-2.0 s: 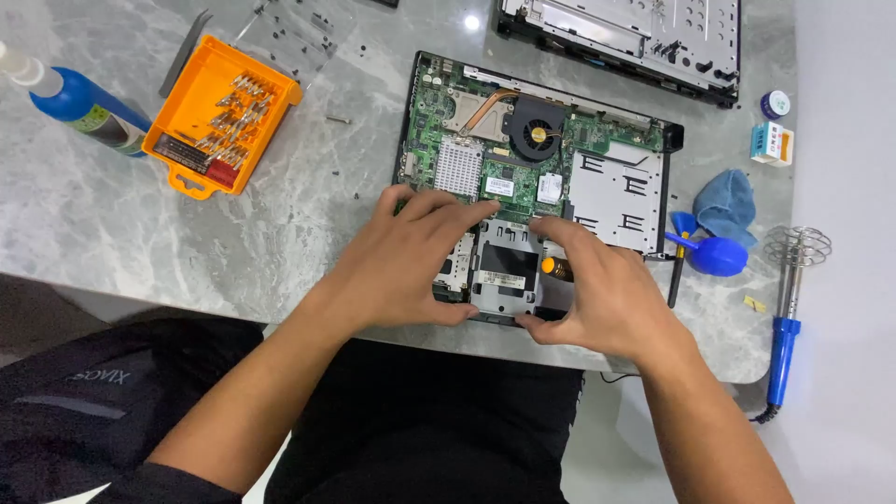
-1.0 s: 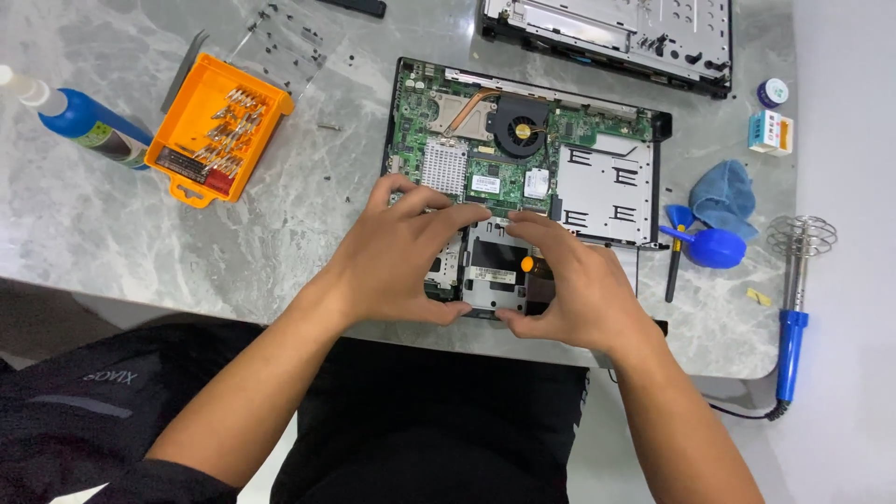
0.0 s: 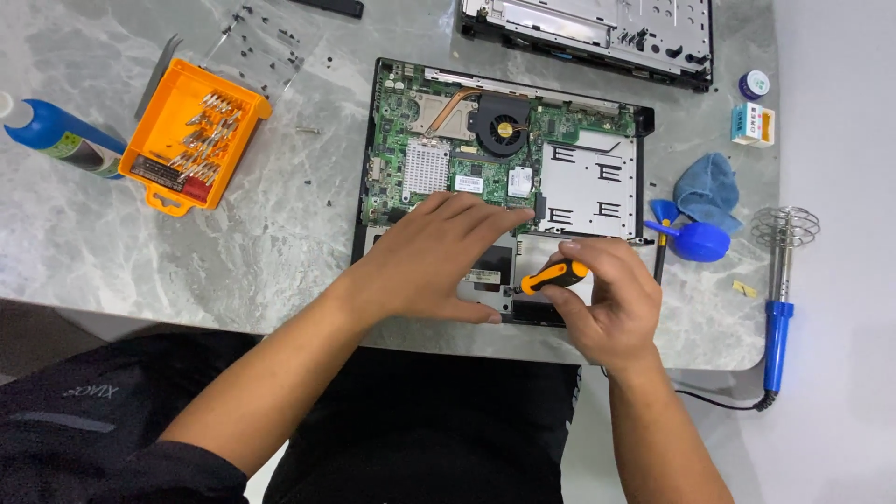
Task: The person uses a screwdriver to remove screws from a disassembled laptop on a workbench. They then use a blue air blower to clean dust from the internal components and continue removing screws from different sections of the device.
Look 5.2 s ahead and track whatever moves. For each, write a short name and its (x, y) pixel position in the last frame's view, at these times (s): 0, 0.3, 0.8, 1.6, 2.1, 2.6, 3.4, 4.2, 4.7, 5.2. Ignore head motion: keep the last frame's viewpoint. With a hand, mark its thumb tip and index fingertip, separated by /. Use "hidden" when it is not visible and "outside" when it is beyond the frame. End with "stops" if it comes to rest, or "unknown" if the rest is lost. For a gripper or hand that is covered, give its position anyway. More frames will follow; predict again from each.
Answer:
orange and black screwdriver: (550, 277) (542, 280) (543, 285) (537, 296) (542, 290) (533, 298) (533, 297) (538, 294) (541, 292) (543, 286)
left hand: (499, 323)/(530, 213) (495, 318)/(526, 218) (493, 321)/(528, 235) (493, 325)/(509, 253) (494, 323)/(511, 259) (497, 324)/(514, 256) (495, 325)/(505, 253) (494, 322)/(513, 254) (495, 322)/(509, 258) (493, 321)/(510, 250)
right hand: (547, 281)/(570, 245) (534, 281)/(552, 247) (521, 284)/(565, 261) (551, 298)/(557, 271) (549, 289)/(565, 266) (560, 295)/(548, 269) (556, 301)/(535, 269) (535, 296)/(551, 274) (565, 294)/(549, 261) (563, 289)/(561, 252)

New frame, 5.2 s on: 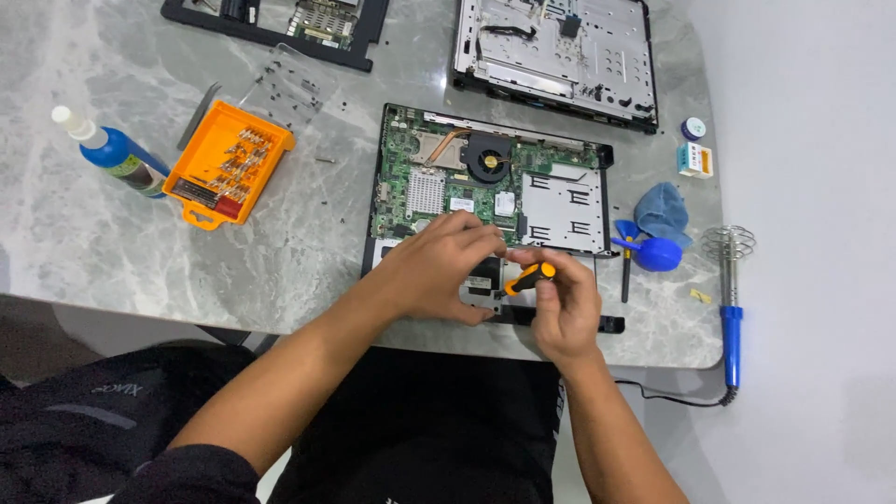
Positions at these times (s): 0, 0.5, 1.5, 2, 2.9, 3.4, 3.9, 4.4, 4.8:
left hand: (486, 318)/(498, 255) (504, 291)/(515, 276) (513, 296)/(523, 280) (511, 301)/(521, 282) (515, 302)/(528, 287) (521, 302)/(528, 278) (516, 301)/(522, 288) (520, 319)/(508, 292) (518, 303)/(521, 286)
right hand: (543, 280)/(540, 251) (523, 288)/(518, 277) (536, 284)/(557, 279) (541, 283)/(550, 280) (532, 286)/(542, 279) (546, 291)/(558, 288) (523, 286)/(533, 279) (518, 302)/(532, 263) (524, 284)/(529, 273)

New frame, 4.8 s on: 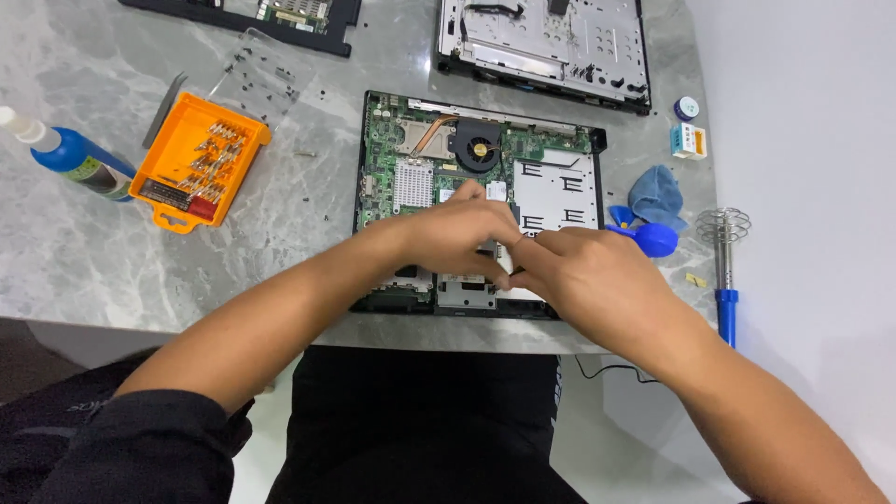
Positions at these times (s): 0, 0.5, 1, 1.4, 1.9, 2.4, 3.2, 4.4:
left hand: (513, 295)/(516, 278) (509, 301)/(506, 273) (505, 288)/(508, 270) (508, 288)/(504, 289) (506, 296)/(502, 279) (509, 294)/(494, 276) stops
right hand: (519, 276)/(524, 265) (510, 305)/(516, 268) (531, 286)/(526, 282) (508, 285)/(540, 259) (520, 303)/(511, 261) (517, 296)/(501, 264) (521, 271)/(509, 250) (531, 273)/(508, 252)

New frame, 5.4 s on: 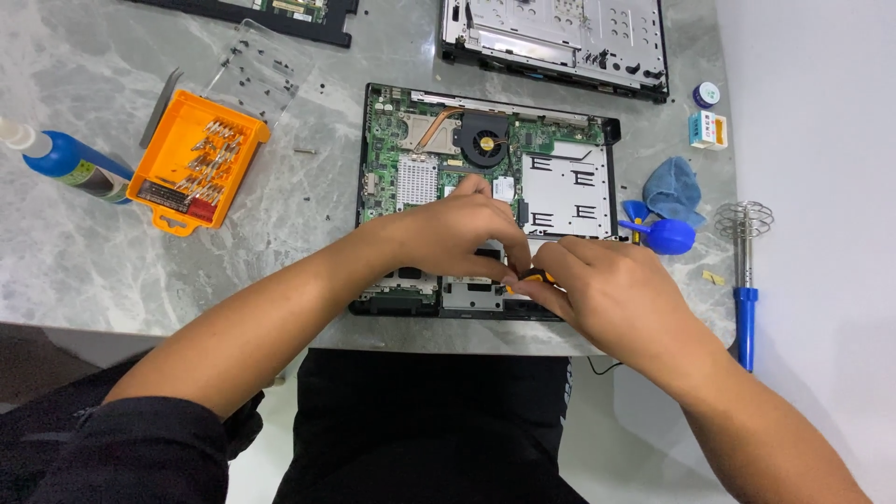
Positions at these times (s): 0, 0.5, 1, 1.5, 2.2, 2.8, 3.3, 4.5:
orange and black screwdriver: (531, 280) (536, 278) (535, 280) (530, 278) (533, 269) (602, 256) (593, 276) (539, 280)
left hand: (514, 285)/(516, 282) (523, 305)/(517, 280) (515, 295)/(517, 282) (517, 290)/(519, 279) (517, 292)/(518, 275) (480, 320)/(502, 243) (482, 317)/(496, 241) (483, 311)/(494, 244)
right hand: (520, 286)/(547, 276) (514, 302)/(527, 262) (527, 303)/(528, 272) (537, 289)/(528, 275) (540, 277)/(533, 261) (632, 260)/(628, 241) (627, 279)/(627, 265) (521, 288)/(544, 245)

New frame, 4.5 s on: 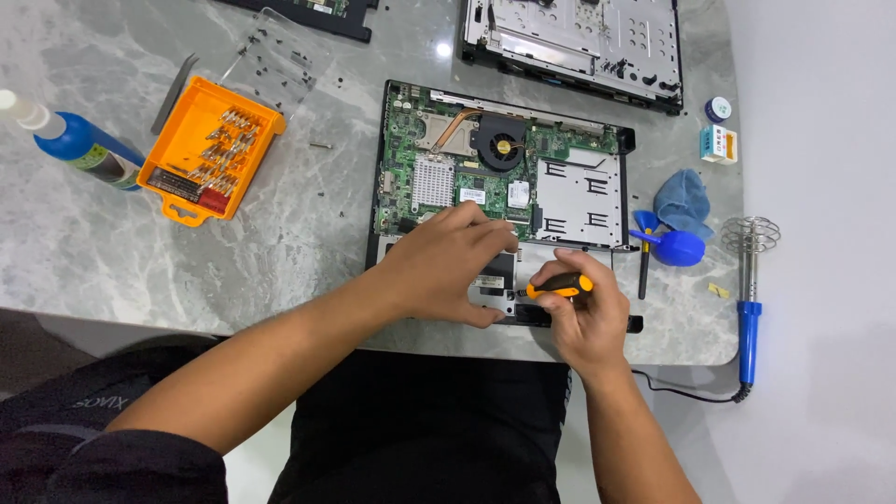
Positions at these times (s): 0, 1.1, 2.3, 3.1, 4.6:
orange and black screwdriver: (556, 287) (539, 282) (535, 284) (538, 282) (544, 278)
right hand: (538, 295)/(561, 252) (568, 286)/(551, 264) (543, 292)/(541, 263) (547, 288)/(552, 266) (538, 280)/(562, 253)

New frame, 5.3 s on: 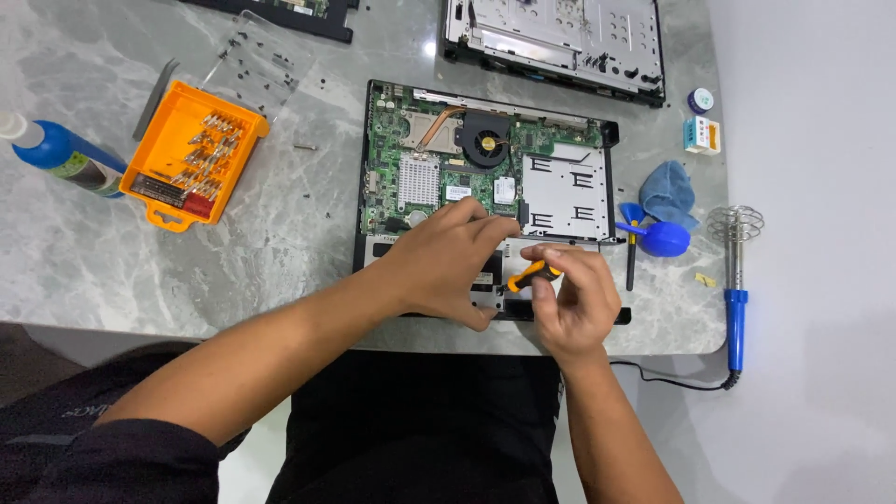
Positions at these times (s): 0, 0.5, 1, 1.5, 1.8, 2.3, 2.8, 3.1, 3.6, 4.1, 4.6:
left hand: (488, 315)/(512, 232) (484, 315)/(508, 238) (488, 315)/(507, 244) (497, 308)/(513, 254) (513, 284)/(511, 283) (517, 290)/(506, 297) (515, 292)/(513, 292) (519, 301)/(510, 290) (514, 310)/(512, 288) (514, 295)/(516, 285) (516, 296)/(515, 282)
right hand: (536, 276)/(543, 253) (540, 287)/(553, 254) (543, 278)/(542, 249) (529, 277)/(536, 257) (539, 277)/(532, 255) (514, 292)/(574, 279) (531, 288)/(544, 279) (523, 290)/(533, 270) (537, 284)/(571, 278) (533, 294)/(541, 279) (545, 283)/(552, 285)

